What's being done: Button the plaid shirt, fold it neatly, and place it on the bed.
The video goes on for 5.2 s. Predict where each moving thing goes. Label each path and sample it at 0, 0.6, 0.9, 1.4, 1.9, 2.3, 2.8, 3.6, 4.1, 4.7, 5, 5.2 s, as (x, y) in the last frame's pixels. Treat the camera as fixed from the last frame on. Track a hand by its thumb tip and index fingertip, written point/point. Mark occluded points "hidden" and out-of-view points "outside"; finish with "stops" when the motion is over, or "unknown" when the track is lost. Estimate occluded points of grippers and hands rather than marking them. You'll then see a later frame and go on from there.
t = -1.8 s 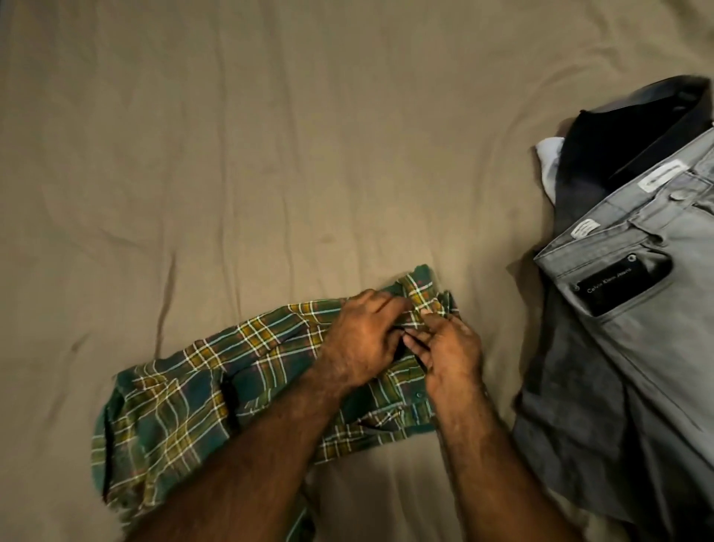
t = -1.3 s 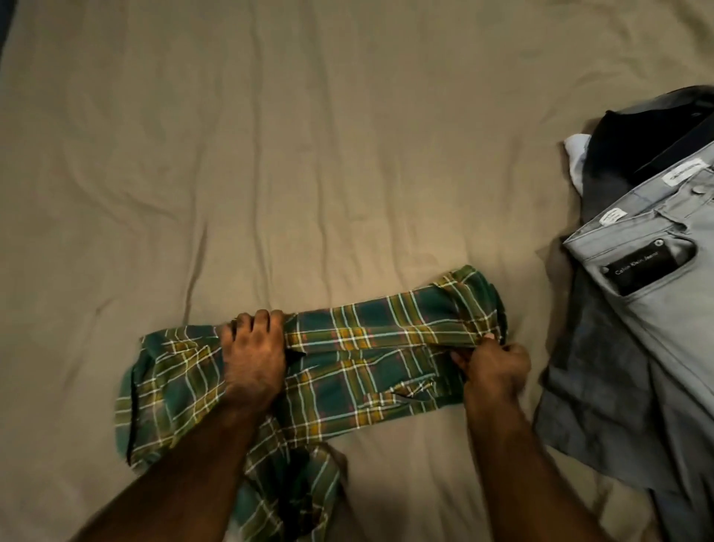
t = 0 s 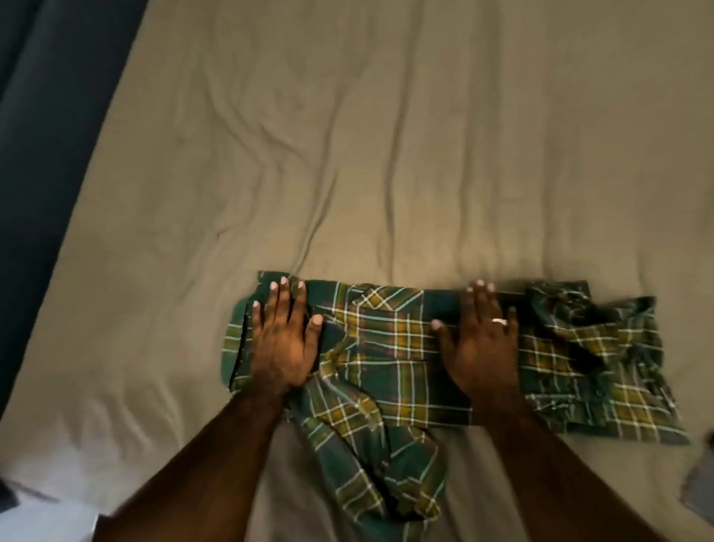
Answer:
green plaid shirt: (413, 360) (403, 352) (399, 368) (402, 446) (425, 479) (438, 518) outside (425, 408) (418, 367) (432, 347) (445, 328) (446, 329)
left hand: (311, 315)/(292, 287) (283, 378)/(282, 407) (321, 413)/(320, 443) outside/(347, 519) outside/(327, 507) outside outside/(334, 541) (326, 426)/(312, 392) (304, 352)/(303, 336) (557, 297)/(552, 299) (634, 277)/(655, 275) (581, 275)/(591, 276)
right hand: (443, 321)/(475, 292) (329, 394)/(335, 390) (334, 437)/(356, 443) outside outside outside outside (581, 340)/(564, 337) (600, 350)/(594, 342) (577, 393)/(571, 392) (648, 336)/(643, 309) (617, 348)/(613, 341)

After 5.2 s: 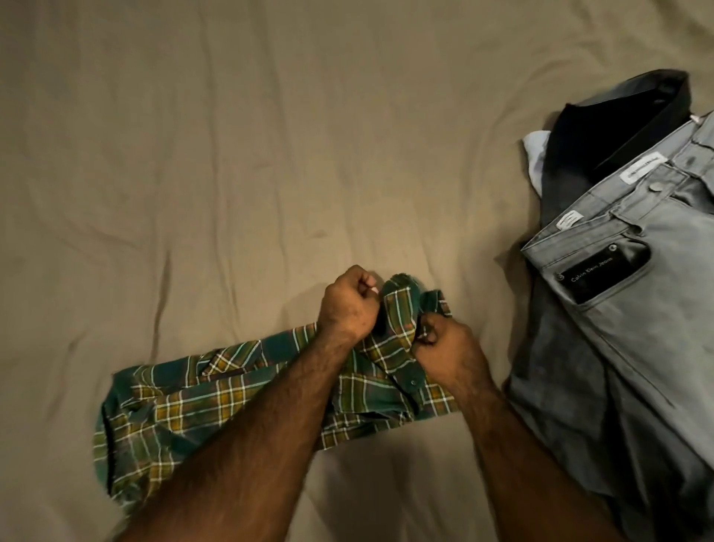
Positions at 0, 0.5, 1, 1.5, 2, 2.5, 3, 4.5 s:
green plaid shirt: (262, 378) (266, 380) (262, 354) (263, 350) (293, 390) (228, 415) (260, 408) (209, 425)
left hand: (372, 290)/(375, 290) (395, 303)/(402, 280) (420, 275)/(421, 289) (429, 287)/(417, 284) (328, 299)/(322, 299) (291, 389)/(290, 369) (370, 392)/(369, 347) (179, 402)/(174, 405)
right hand: (414, 343)/(414, 336) (430, 342)/(428, 326) (448, 346)/(452, 347) (471, 348)/(471, 343) (345, 374)/(356, 341) (399, 336)/(402, 324) (427, 336)/(460, 348) (294, 391)/(312, 391)

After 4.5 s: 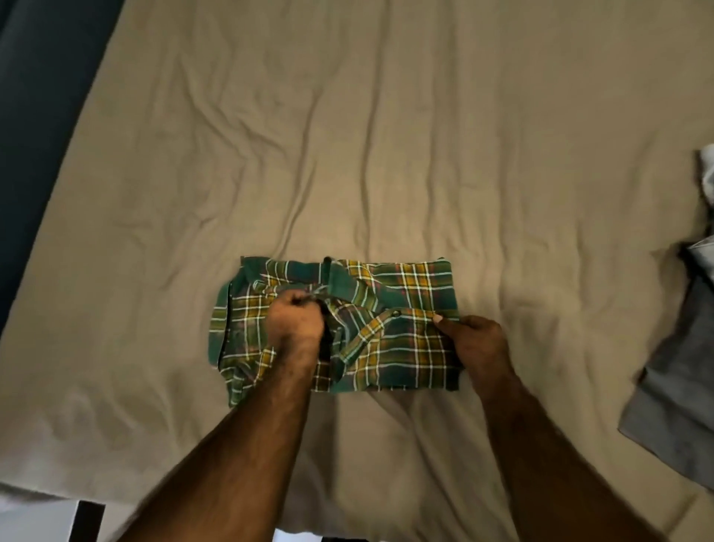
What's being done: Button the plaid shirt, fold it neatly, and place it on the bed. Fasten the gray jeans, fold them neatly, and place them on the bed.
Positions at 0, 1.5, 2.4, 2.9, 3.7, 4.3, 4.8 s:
green plaid shirt: (340, 326) (299, 321) (198, 327) (253, 313) (236, 274) (152, 140) (199, 174)
left hand: (313, 298)/(313, 298) (367, 274)/(383, 314) (178, 298)/(226, 324) (189, 329)/(220, 339) (212, 264)/(221, 277) (167, 161)/(153, 145) (216, 193)/(208, 175)
right hand: (433, 316)/(443, 325) (409, 317)/(422, 313) (237, 330)/(252, 306) (283, 371)/(275, 336) (271, 262)/(282, 256) (197, 145)/(205, 113) (225, 183)/(226, 159)

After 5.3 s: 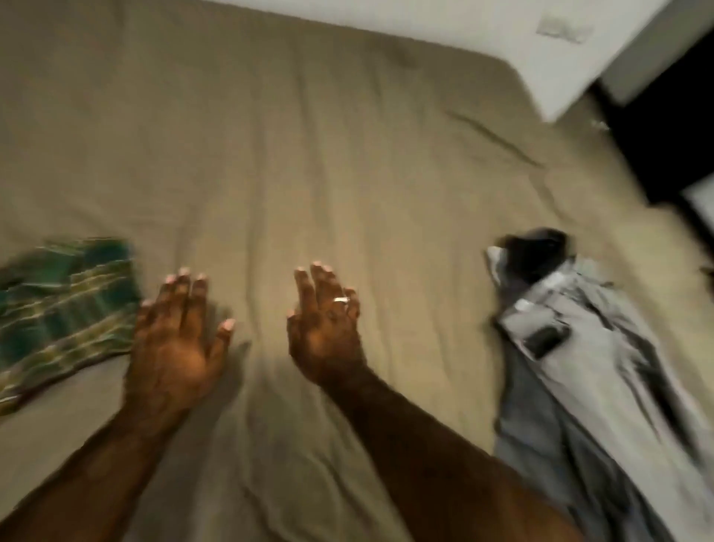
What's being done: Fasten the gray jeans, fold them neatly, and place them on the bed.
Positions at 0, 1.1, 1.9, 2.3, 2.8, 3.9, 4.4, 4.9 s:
light gray jeans: (619, 391) outside outside hidden hidden hidden hidden hidden
left hand: (235, 320)/(207, 281) (678, 344)/(640, 325) outside outside unknown
right hand: (300, 317)/(309, 274) outside/(709, 363) outside outside unknown

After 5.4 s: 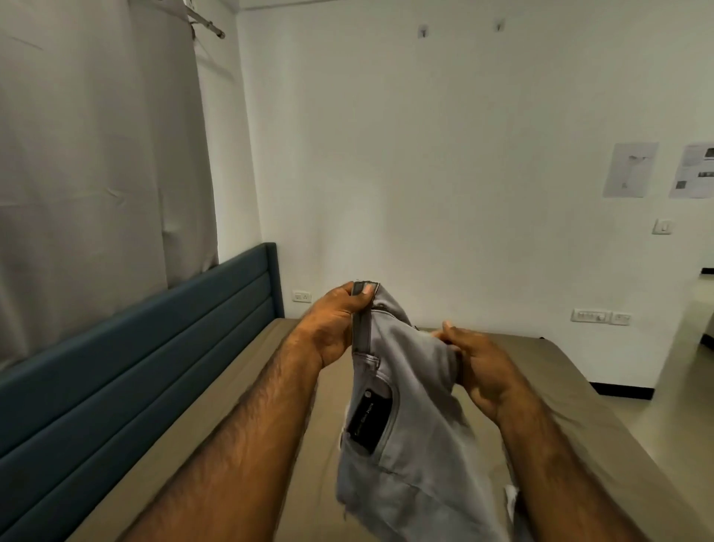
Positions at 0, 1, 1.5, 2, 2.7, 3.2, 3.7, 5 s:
light gray jeans: (413, 430) (401, 464) (408, 486) (423, 486) (438, 472) (437, 479) (443, 489) (397, 533)
left hand: (375, 291)/(381, 295) (407, 337)/(399, 339) (381, 349)/(372, 348) (398, 353)/(395, 360) (420, 350)/(421, 362) (434, 350)/(417, 361) (417, 347)/(404, 358) (439, 413)/(423, 409)
right hand: (438, 329)/(429, 350) (416, 344)/(419, 332) (411, 368)/(421, 349) (429, 362)/(437, 347) (446, 364)/(438, 346) (440, 372)/(443, 346) (440, 370)/(455, 348) (438, 451)/(447, 462)

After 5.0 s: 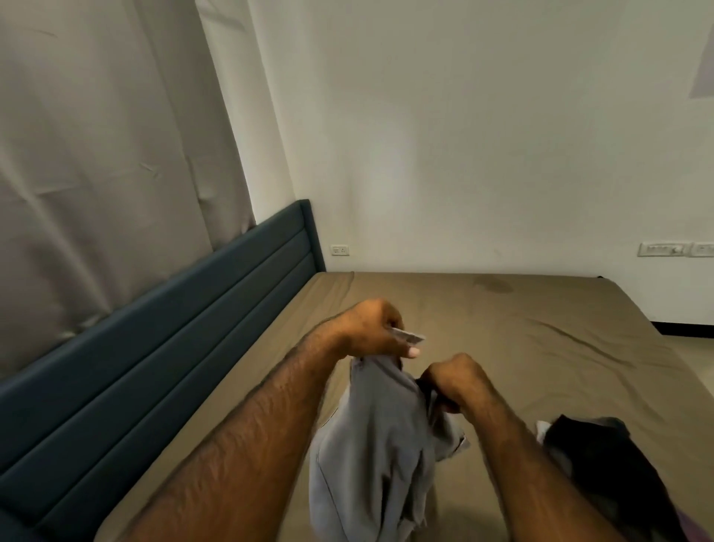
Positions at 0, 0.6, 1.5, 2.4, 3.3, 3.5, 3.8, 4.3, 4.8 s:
light gray jeans: (377, 447) (391, 426) (312, 420) (392, 389) (415, 386) (414, 386) (418, 386) (421, 400) (416, 373)
left hand: (414, 347)/(400, 343) (395, 313)/(383, 323) (342, 327)/(340, 329) (409, 309)/(413, 305) (411, 300)/(415, 312) (416, 299)/(422, 311) (426, 296)/(425, 314) (433, 316)/(431, 322) (408, 274)/(410, 285)
right hand: (425, 381)/(434, 391) (406, 320)/(405, 324) (357, 318)/(360, 331) (409, 308)/(412, 311) (423, 301)/(425, 306) (426, 300)/(425, 309) (431, 298)/(437, 306) (430, 311)/(426, 324) (423, 271)/(430, 280)

